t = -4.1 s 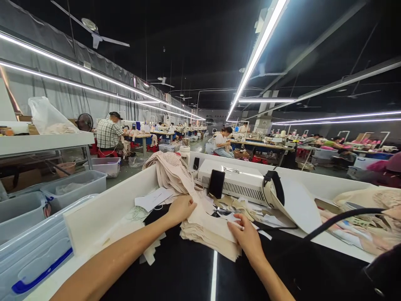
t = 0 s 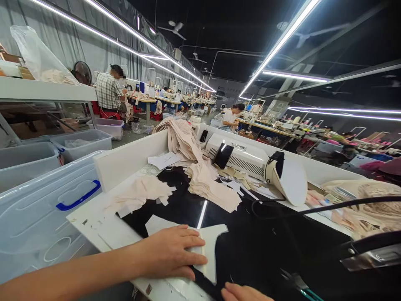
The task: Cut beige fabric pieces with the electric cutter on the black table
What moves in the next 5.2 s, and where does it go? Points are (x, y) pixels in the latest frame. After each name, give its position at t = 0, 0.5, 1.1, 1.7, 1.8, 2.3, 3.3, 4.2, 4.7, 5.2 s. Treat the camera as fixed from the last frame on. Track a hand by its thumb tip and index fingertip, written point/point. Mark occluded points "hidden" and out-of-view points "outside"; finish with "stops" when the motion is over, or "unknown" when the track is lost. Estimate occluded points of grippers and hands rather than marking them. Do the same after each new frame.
black electric cutter: (365, 264) (366, 248) (343, 270) (297, 253) (295, 251) (292, 250) (293, 251) (295, 254) (348, 250) (315, 223)
beige fabric piece: (188, 242) (186, 244) (185, 243) (187, 242) (187, 242) (186, 242) (185, 243) (185, 242) (185, 252) (170, 248)
left hand: (196, 284)/(206, 264) (205, 285)/(206, 276) (214, 279)/(208, 286) (215, 282)/(211, 287) (215, 279)/(209, 285) (211, 286)/(213, 276) (210, 288)/(212, 276) (209, 280)/(215, 267) (205, 289)/(208, 288) (219, 265)/(225, 253)

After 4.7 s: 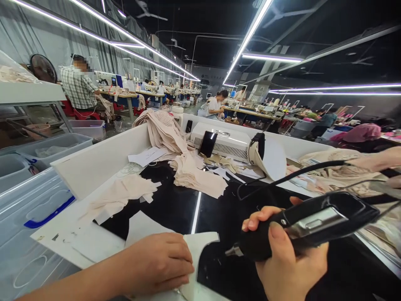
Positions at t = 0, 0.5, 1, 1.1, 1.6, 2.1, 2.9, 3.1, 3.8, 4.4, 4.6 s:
black electric cutter: (307, 225) (271, 203) (269, 202) (269, 202) (269, 202) (273, 207) (271, 208) (277, 211) (265, 203) (272, 206) (271, 205)
beige fabric piece: (172, 247) (160, 245) (160, 245) (160, 245) (160, 245) (160, 245) (161, 245) (164, 246) (170, 247) stops
left hand: (192, 280)/(196, 277) (209, 252)/(214, 239) (209, 252)/(214, 240) (210, 253)/(213, 240) (208, 252)/(213, 239) (208, 252)/(212, 239) (207, 252)/(212, 241) (201, 250)/(206, 245) (201, 249)/(203, 247) stops
right hand: (267, 217)/(293, 202) (247, 196)/(262, 192) (245, 196)/(259, 196) (245, 196)/(259, 196) (245, 195)/(259, 195) (249, 199)/(270, 187) (246, 201)/(264, 193) (248, 202)/(271, 190) (239, 197)/(260, 189) (246, 198)/(270, 186) (246, 198)/(267, 186)

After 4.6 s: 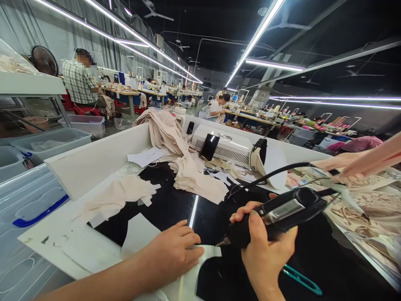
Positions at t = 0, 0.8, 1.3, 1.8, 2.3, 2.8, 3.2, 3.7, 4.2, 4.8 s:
black electric cutter: (278, 217) (290, 230) (289, 234) (299, 258) (302, 273) (301, 275) (297, 248) (266, 230) (256, 219) (245, 214)
beige fabric piece: (167, 254) (168, 256) (167, 254) (169, 242) stops
left hand: (199, 256)/(203, 256) (198, 259)/(203, 256) (184, 251)/(200, 246) (177, 254)/(190, 257) (180, 256)/(193, 254) outside/(200, 266) outside/(204, 264) outside/(203, 267) outside/(204, 267) outside/(205, 266)
right hand: (251, 207)/(274, 196) (258, 218)/(283, 208) (252, 220)/(279, 210) (253, 239)/(288, 231) (252, 249)/(289, 241) (251, 249)/(289, 239) (254, 230)/(287, 220) (236, 218)/(261, 205) (230, 208)/(250, 199) (221, 204)/(237, 199)

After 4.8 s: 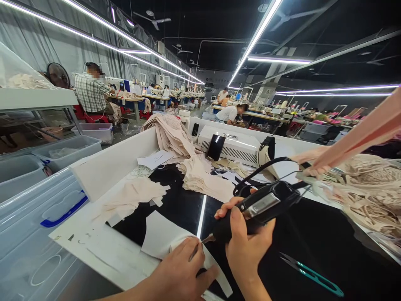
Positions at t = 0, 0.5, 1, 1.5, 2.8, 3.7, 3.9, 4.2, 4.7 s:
black electric cutter: (256, 212) (261, 215) (264, 206) (295, 240) (285, 233) (285, 234) (282, 224) (270, 220) (263, 210)
beige fabric piece: (179, 242) (178, 243) (193, 248) (194, 243) (189, 240) (193, 243) stops
left hand: outside/(217, 265) outside/(217, 266) (173, 248)/(191, 256) (180, 267)/(181, 266) (208, 265)/(212, 272) (199, 264)/(206, 266) stops
right hand: (230, 202)/(246, 197) (235, 206)/(256, 197) (240, 199)/(256, 199) (259, 229)/(282, 213) (248, 223)/(274, 211) (248, 223)/(273, 210) (246, 216)/(272, 203) (237, 213)/(262, 199) (232, 205)/(255, 192)

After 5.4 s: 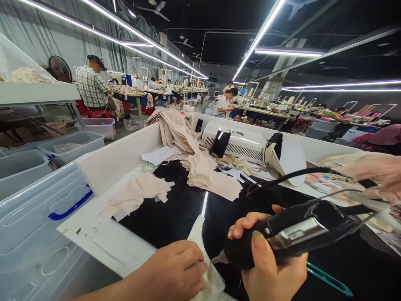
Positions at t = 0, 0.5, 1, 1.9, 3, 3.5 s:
black electric cutter: (288, 234) (286, 235) (287, 229) (270, 219) (276, 221) (265, 213)
left hand: (208, 278)/(208, 274) (204, 271)/(207, 263) (202, 274)/(205, 264) (209, 295)/(208, 266) (189, 270)/(198, 257) (190, 271)/(196, 257)
right hand: (251, 226)/(276, 211) (248, 225)/(274, 212) (249, 220)/(274, 207) (237, 211)/(259, 203) (239, 213)/(265, 201) (232, 205)/(254, 198)

